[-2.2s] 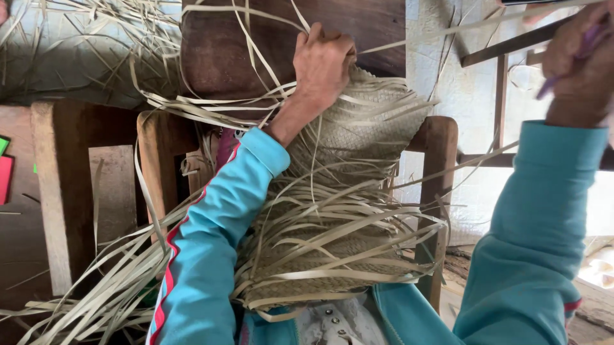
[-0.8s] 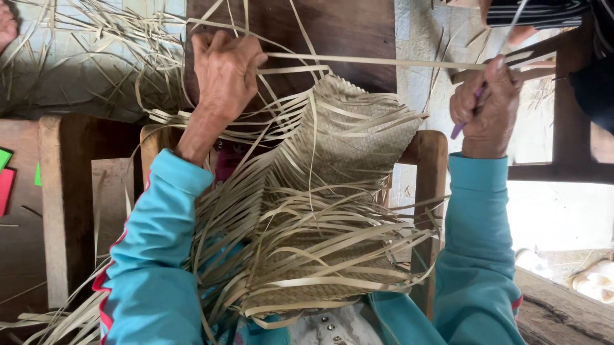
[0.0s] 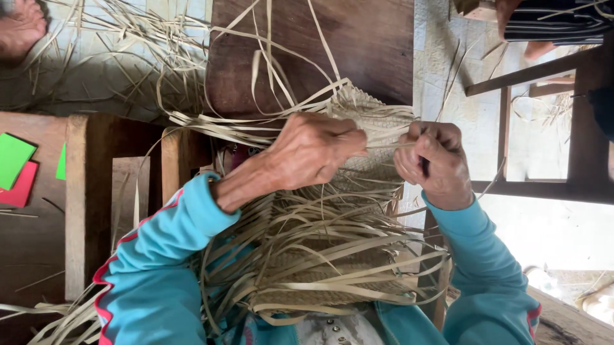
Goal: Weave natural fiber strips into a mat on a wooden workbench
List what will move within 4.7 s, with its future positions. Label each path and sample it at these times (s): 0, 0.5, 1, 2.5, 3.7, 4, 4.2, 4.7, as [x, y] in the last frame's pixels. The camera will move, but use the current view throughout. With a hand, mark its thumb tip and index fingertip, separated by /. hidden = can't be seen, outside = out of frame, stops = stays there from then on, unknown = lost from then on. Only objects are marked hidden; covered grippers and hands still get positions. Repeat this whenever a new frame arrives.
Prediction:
knife with purple handle: [413, 64] [379, 54] [344, 79] stops
long pale fiber strip: [382, 146] [306, 59] [317, 93] [320, 160] [323, 164] [323, 165] [323, 168] [320, 169]
left hand: [347, 144]/[366, 136] [284, 87]/[291, 90] [288, 110]/[298, 114] [315, 157]/[315, 161] [322, 161]/[320, 163] [321, 162]/[320, 167] [321, 165]/[318, 171] [318, 165]/[311, 173]
right hand: [420, 136]/[416, 163] [389, 63]/[397, 68] [346, 81]/[348, 71] [328, 164]/[327, 164] [326, 170]/[326, 172] [329, 171]/[328, 176] [328, 171]/[328, 177] [329, 175]/[329, 181]

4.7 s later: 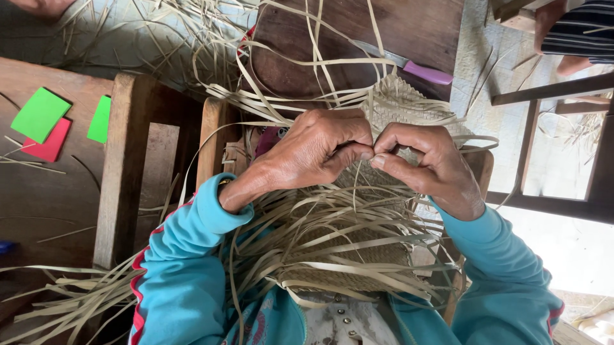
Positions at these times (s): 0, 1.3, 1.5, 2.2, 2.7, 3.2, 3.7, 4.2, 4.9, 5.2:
long pale fiber strip: [372, 151] [381, 156] [381, 156] [380, 154] [376, 153] [381, 141] [370, 124] [363, 117] [334, 104] [336, 102]
left hand: [372, 147]/[364, 154] [379, 151]/[377, 156] [379, 150]/[377, 155] [379, 153]/[376, 158] [376, 153]/[373, 158] [377, 140]/[377, 138] [381, 144]/[382, 140] [369, 139]/[373, 141] [360, 137]/[365, 143] [360, 139]/[366, 142]
right hand: [380, 159]/[378, 165] [386, 164]/[385, 164] [386, 162]/[386, 161] [385, 164]/[385, 166] [382, 162]/[380, 167] [390, 147]/[389, 149] [394, 141]/[392, 143] [388, 140]/[384, 142] stops

